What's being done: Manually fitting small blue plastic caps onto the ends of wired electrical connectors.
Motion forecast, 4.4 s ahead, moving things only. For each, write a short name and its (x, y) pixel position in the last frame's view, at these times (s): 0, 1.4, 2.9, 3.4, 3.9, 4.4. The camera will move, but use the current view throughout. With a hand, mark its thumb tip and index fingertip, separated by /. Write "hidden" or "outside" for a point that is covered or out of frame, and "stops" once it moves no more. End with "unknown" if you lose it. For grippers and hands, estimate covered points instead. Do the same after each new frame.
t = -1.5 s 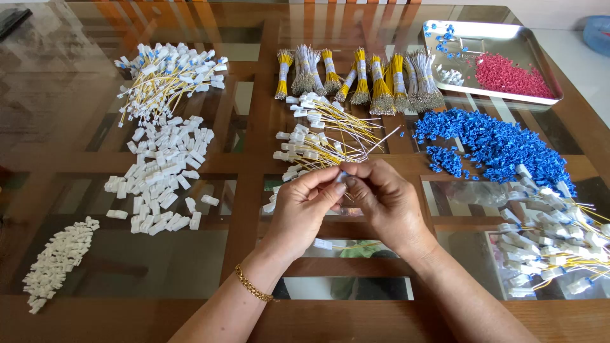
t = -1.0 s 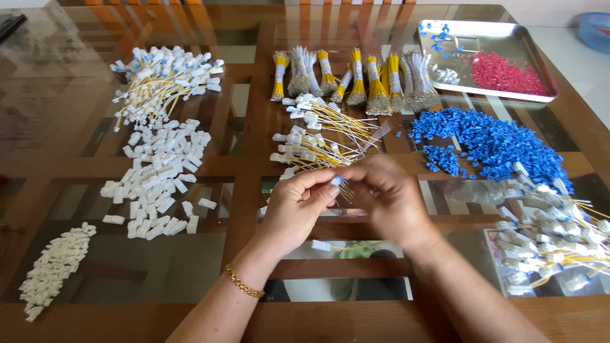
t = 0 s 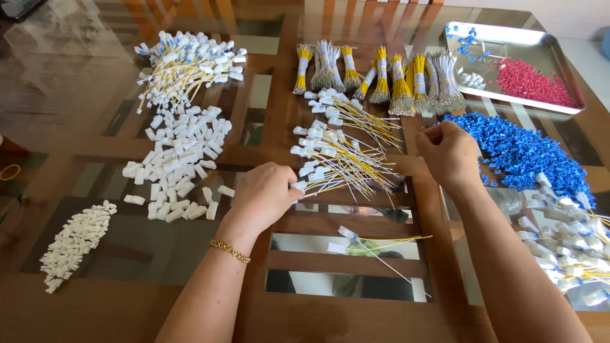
white connector with yellow and white wires: (299, 187) (365, 199) (362, 193) (359, 189) (344, 234) (344, 234)
small blue plastic cap: hidden hidden (361, 191) (358, 187) (351, 236) (351, 236)
left hand: (296, 195)/(294, 184) (373, 209)/(377, 193) (367, 197)/(372, 191) (365, 197)/(370, 184) (353, 220)/(359, 215) (292, 162)/(295, 156)
right hand: (421, 142)/(426, 140) (378, 196)/(379, 188) (370, 202)/(371, 187) (393, 189)/(391, 173) (452, 175)/(461, 177) (449, 174)/(453, 172)

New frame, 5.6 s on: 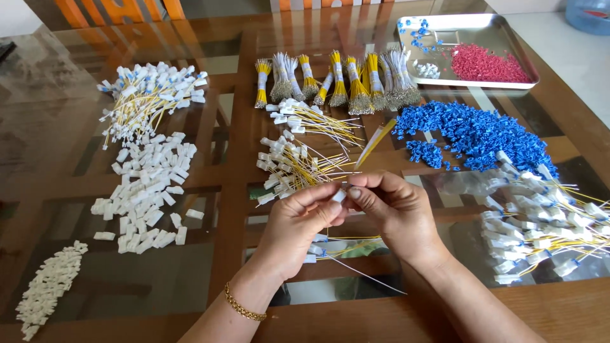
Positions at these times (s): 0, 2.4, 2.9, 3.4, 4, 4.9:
white connector with yellow and white wires: (340, 195) (318, 235) stops
white connector with yellow and white wires: hidden hidden (281, 140) (311, 174) (322, 182) (322, 188)
left hand: (336, 207)/(340, 185) (283, 146)/(277, 129) (279, 146)/(283, 137) (310, 189)/(312, 165) (313, 192)/(315, 175) (314, 197)/(317, 182)

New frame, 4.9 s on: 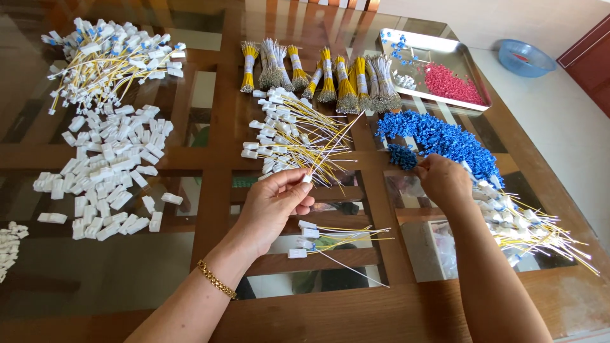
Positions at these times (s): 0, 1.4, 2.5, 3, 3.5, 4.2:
white connector with yellow and white wires: (308, 178) (323, 188) (307, 227) stops
white connector with yellow and white wires: hidden hidden hidden (253, 156) (247, 130) (326, 184)
small blue plastic cap: hidden (324, 187) (314, 230) stops
left hand: (308, 184)/(308, 170) (328, 196)/(329, 184) (259, 172)/(262, 152) (245, 159)/(251, 152) (245, 135)/(247, 126) (335, 193)/(335, 182)
right hand: (418, 171)/(422, 169) (325, 189)/(325, 180) (422, 171)/(425, 175) (386, 170)/(381, 163) (333, 183)/(329, 176) (334, 186)/(327, 176)

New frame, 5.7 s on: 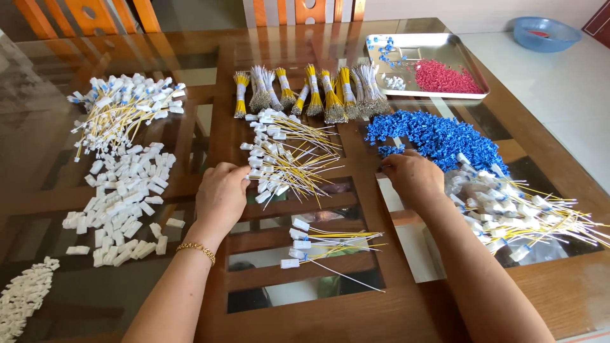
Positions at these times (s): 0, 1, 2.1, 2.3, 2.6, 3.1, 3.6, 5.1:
white connector with yellow and white wires: (252, 175) (199, 161) (299, 195) (296, 192) (296, 194) (306, 234) (302, 232) hidden
white connector with yellow and white wires: hidden hidden hidden hidden hidden hidden (279, 191) (313, 178)
left hand: (248, 183)/(249, 172) (204, 166)/(198, 159) (304, 203)/(307, 187) (298, 202)/(299, 185) (294, 203)/(295, 188) (302, 232)/(312, 231) (267, 197)/(269, 188) (311, 183)/(309, 162)
right hand: (390, 169)/(384, 164) (348, 171)/(347, 163) (301, 190)/(296, 185) (299, 199)/(293, 182) (303, 198)/(296, 189) (406, 175)/(404, 170) (395, 174)/(402, 177) (324, 196)/(327, 189)

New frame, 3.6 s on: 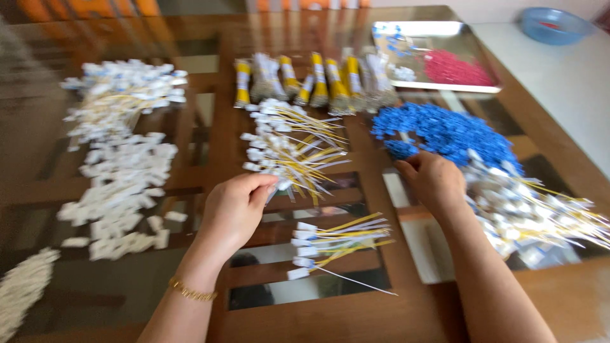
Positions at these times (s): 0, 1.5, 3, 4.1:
white connector with yellow and white wires: (282, 184) (318, 171) (309, 226) hidden
left hand: (270, 191)/(272, 181) (317, 176)/(315, 154) (305, 228)/(316, 229) (250, 173)/(247, 173)
right hand: (402, 166)/(409, 168) (331, 191)/(334, 183) (413, 166)/(410, 160) (407, 152)/(408, 148)

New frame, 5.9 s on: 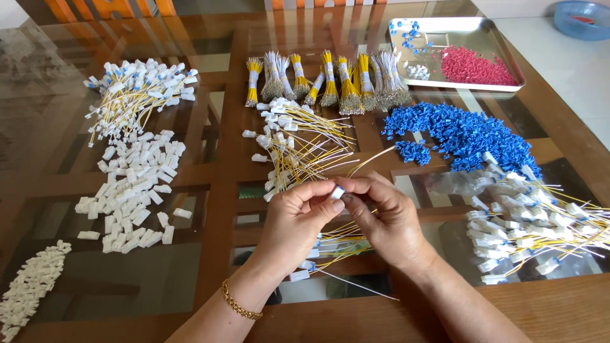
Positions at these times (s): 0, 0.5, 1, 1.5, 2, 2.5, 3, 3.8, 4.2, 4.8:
white connector with yellow and white wires: (337, 192) (322, 218) hidden hidden hidden hidden hidden hidden hidden hidden
white connector with yellow and white wires: hidden hidden hidden hidden (265, 143) (248, 116) (338, 198) (332, 197) (328, 220) hidden
small blue plastic cap: hidden hidden hidden hidden hidden hidden hidden (332, 196) (333, 220) hidden
left hand: (338, 203)/(338, 188) (318, 224)/(331, 211) (251, 179)/(257, 171) (258, 167)/(261, 166) (263, 151)/(268, 140) (259, 130)/(252, 115) (351, 210)/(346, 194) (337, 206)/(337, 194) (326, 233)/(333, 218) (245, 170)/(248, 157)
right hand: (340, 199)/(339, 185) (417, 159)/(410, 149) (408, 166)/(410, 164) (407, 177)/(411, 173) (403, 176)/(408, 170) (388, 169)/(388, 161) (343, 196)/(345, 188) (339, 202)/(329, 191) (435, 164)/(421, 152) (408, 169)/(417, 163)

